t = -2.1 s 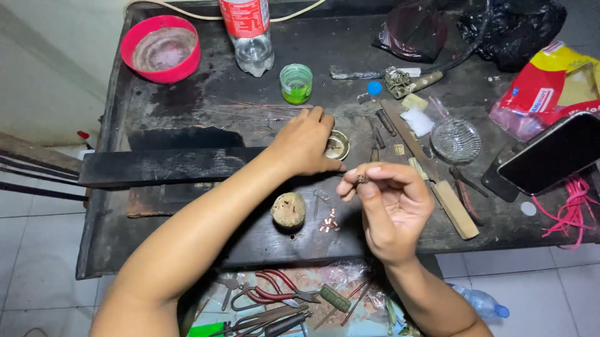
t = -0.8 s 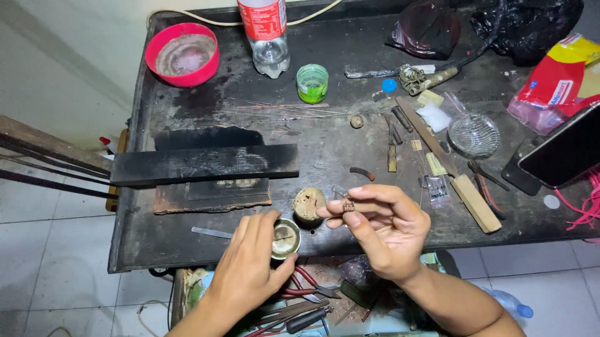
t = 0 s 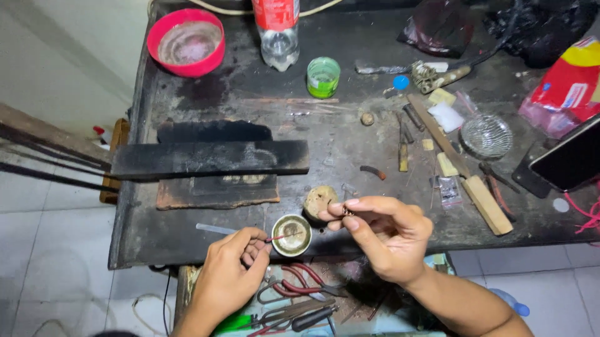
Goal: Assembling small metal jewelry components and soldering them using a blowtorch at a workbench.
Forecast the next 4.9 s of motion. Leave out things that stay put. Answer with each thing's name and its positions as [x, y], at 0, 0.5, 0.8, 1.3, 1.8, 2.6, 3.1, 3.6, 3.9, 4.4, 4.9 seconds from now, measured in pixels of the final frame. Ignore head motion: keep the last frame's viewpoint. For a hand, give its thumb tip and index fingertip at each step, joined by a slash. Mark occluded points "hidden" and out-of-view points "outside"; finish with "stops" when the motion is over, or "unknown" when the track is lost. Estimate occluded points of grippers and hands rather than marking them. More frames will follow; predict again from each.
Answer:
small copper jewelry piece: [347, 212] [342, 237] [321, 238] [321, 236] [316, 235] [317, 239] [317, 244] stops
left hand: [266, 249]/[267, 243] [263, 239]/[266, 237] [264, 239]/[266, 237] [265, 237]/[268, 238] [265, 236]/[267, 241] [262, 240]/[265, 245] [270, 244]/[273, 247] stops
right hand: [348, 220]/[349, 207] [344, 245]/[342, 230] [327, 244]/[324, 233] [323, 242]/[319, 231] [318, 240]/[316, 229] [319, 249]/[321, 234] [319, 252]/[320, 237] stops

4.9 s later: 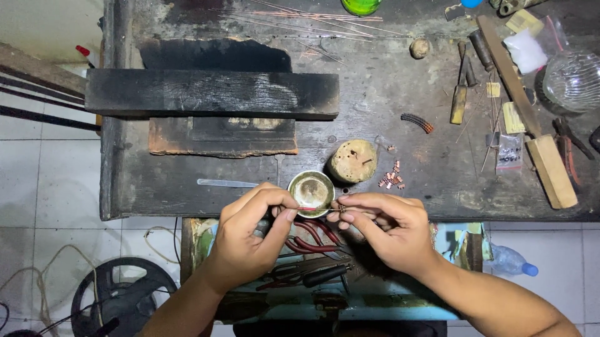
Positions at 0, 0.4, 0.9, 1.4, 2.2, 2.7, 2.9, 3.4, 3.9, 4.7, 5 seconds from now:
thin red-handled applicator: [310, 209] [310, 209] [306, 208] [301, 193] [301, 194] [302, 195] [302, 196] [308, 207] stops
left hand: [291, 208]/[295, 209] [288, 207]/[294, 208] [285, 207]/[291, 209] [281, 197]/[284, 201] [283, 195]/[286, 201] [282, 195]/[285, 201] [282, 197]/[285, 203] [285, 203]/[292, 212] [287, 201]/[293, 211] stops
right hand: [345, 215]/[344, 200] [345, 215]/[345, 201] [345, 216]/[345, 201] [348, 202]/[348, 190] [345, 202]/[346, 190] [345, 203]/[346, 191] [346, 204]/[346, 191] [344, 212]/[346, 199] [345, 216]/[345, 202] stops

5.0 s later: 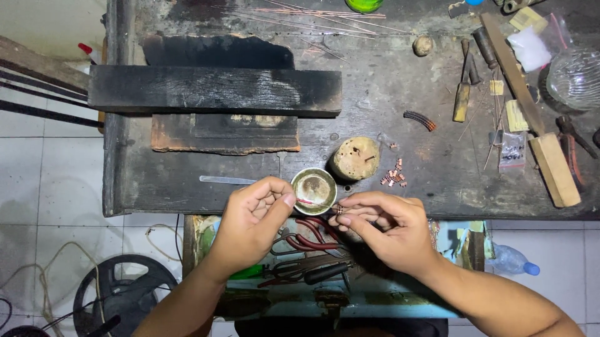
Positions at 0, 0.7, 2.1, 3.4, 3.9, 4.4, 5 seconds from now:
thin red-handled applicator: [309, 202] [300, 191] [305, 204] [308, 203] [308, 202] [300, 189] [297, 192]
left hand: [288, 195]/[294, 204] [281, 188]/[283, 192] [287, 199]/[291, 204] [290, 198]/[293, 199] [287, 199]/[291, 201] [279, 188]/[281, 189] [274, 182]/[271, 179]

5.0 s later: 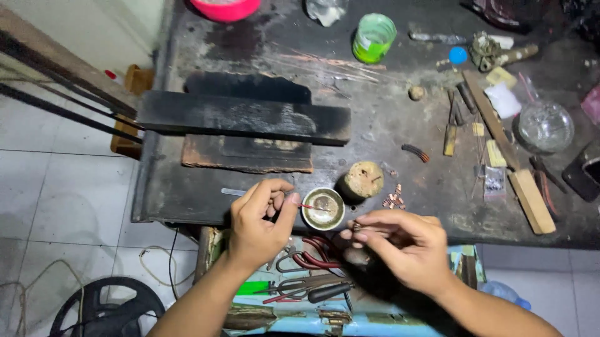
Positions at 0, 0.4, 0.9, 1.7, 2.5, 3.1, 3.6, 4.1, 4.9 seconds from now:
small copper jewelry piece: [356, 227] [319, 129] hidden hidden [301, 114] stops
light blue tool drawer: [337, 281] [337, 281] [337, 281] [337, 281] [337, 281] [337, 281] [337, 281] [336, 264] [341, 259]
right hand: [360, 234]/[362, 222] [324, 138]/[320, 125] [307, 117]/[305, 115] [304, 119]/[302, 115] [462, 176]/[466, 172] [564, 175]/[588, 171] [454, 221]/[466, 219] [341, 306]/[343, 282] [315, 282]/[317, 267]

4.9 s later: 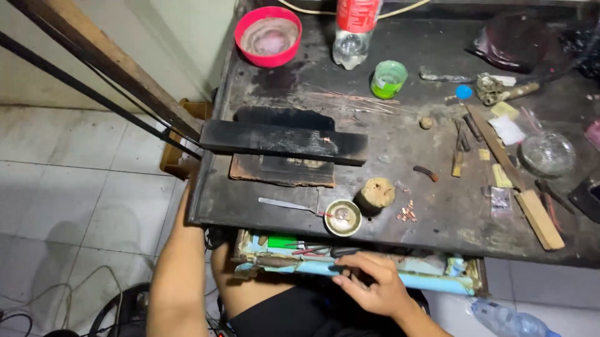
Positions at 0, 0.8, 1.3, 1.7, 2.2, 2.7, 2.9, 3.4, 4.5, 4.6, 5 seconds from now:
metal blowtorch with bent nozzle: hidden [190, 277] [305, 237] [355, 239] [345, 244] [340, 246] [338, 232] [290, 220] [307, 224] [295, 222] [297, 222]
green lighter: [283, 242] [283, 242] [283, 242] [285, 247] [301, 215] [320, 200] [287, 234] [279, 244] stops
left hand: [184, 153]/[191, 155] [238, 294]/[242, 287] [289, 258]/[289, 250] [294, 256]/[288, 242] [298, 198]/[321, 216] [315, 181]/[326, 201] [300, 229]/[290, 241] [291, 255]/[282, 231] [309, 268]/[298, 250] [300, 264]/[289, 245] [302, 263]/[292, 246]
right hand: [334, 277]/[337, 264] [271, 322]/[275, 302] [328, 283]/[320, 289] [354, 294]/[363, 251] [345, 303]/[354, 263] [335, 299]/[350, 255] [329, 291]/[347, 243] [349, 263]/[343, 248] [432, 186]/[448, 163] [439, 198]/[452, 183] outside/[294, 305]

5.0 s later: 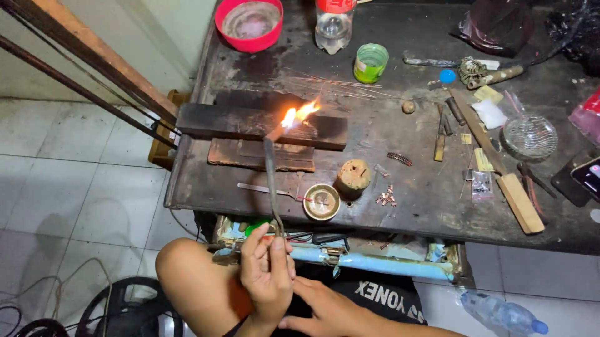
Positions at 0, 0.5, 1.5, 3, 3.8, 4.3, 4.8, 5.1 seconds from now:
metal blowtorch with bent nozzle: [274, 203] [272, 202] [285, 203] [283, 202] [283, 202] [288, 204] [322, 194] [326, 191]
left hand: [278, 244]/[268, 227] [277, 244]/[269, 226] [285, 245]/[278, 225] [284, 245]/[277, 223] [283, 245]/[276, 226] [288, 245]/[282, 227] [311, 242]/[316, 223] [312, 240]/[321, 218]
right hand: [279, 327]/[272, 287] [283, 307]/[283, 300] [291, 321]/[280, 304] [362, 183]/[376, 164] stops

